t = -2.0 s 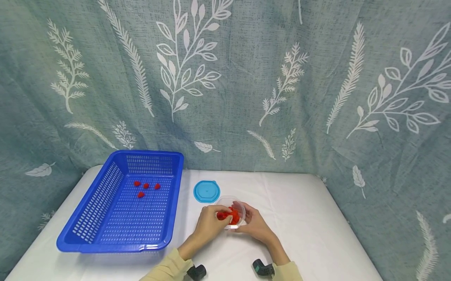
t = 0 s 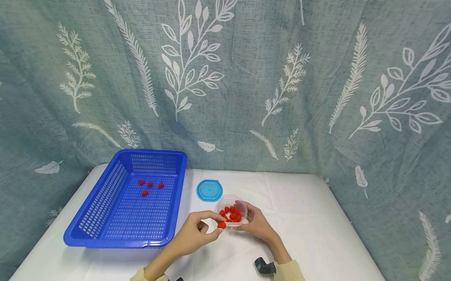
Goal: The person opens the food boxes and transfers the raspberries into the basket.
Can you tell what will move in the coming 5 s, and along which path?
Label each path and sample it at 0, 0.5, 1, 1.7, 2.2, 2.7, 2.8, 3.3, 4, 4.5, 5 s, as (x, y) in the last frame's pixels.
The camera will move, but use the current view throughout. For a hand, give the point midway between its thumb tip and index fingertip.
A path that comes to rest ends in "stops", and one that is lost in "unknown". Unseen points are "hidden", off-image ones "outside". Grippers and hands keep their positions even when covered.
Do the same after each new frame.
red raspberry: (221, 225) (187, 218) (151, 194) (153, 178) (160, 180) (159, 190) (159, 191) (162, 194) (158, 199) stops
left hand: (229, 223) (194, 217) (158, 195) (162, 178) (168, 180) (168, 190) (168, 191) (171, 194) (175, 175) (199, 186) (234, 219)

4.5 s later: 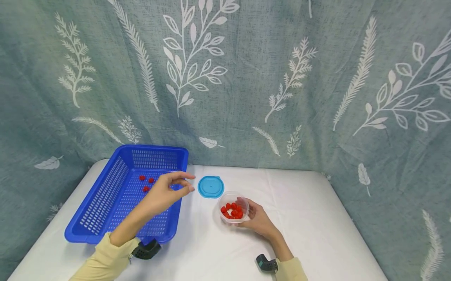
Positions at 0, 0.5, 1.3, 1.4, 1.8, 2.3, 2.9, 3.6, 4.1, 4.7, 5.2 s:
red raspberry: hidden hidden hidden hidden hidden hidden hidden hidden (225, 216) (206, 219) (168, 189)
left hand: (201, 183) (236, 216) (236, 209) (235, 209) (236, 210) (241, 213) (242, 209) (236, 207) (233, 214) (215, 217) (178, 188)

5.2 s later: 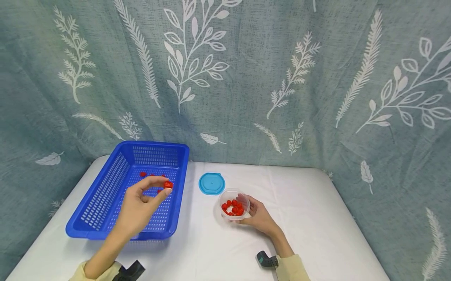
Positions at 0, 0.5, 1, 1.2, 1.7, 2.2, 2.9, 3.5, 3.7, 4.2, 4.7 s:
red raspberry: (168, 185) (151, 161) (148, 164) (155, 171) (155, 180) (157, 184) (161, 184) stops
left hand: (178, 185) (161, 161) (158, 165) (163, 172) (165, 180) (165, 185) (164, 167) (196, 180) (206, 188) (233, 204) (240, 203)

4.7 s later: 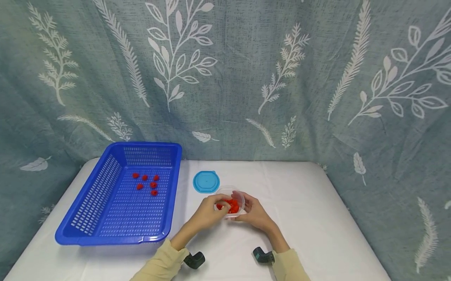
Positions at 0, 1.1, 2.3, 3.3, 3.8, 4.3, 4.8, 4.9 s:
red raspberry: hidden hidden hidden hidden hidden (219, 201) (210, 201) (206, 199)
left hand: (235, 200) (234, 205) (236, 205) (235, 199) (232, 198) (228, 199) (219, 200) (215, 198)

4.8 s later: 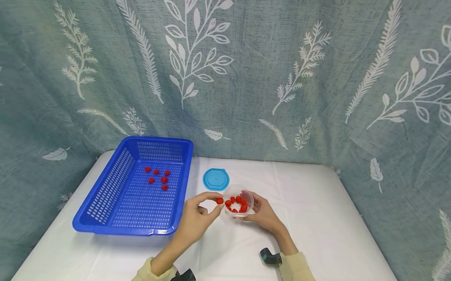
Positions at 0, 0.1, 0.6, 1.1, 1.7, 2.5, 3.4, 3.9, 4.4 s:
red raspberry: (220, 201) (215, 198) (178, 177) (158, 156) (147, 168) (149, 173) stops
left hand: (228, 199) (224, 197) (190, 177) (168, 156) (158, 167) (158, 175) (177, 161) (233, 190) (244, 199)

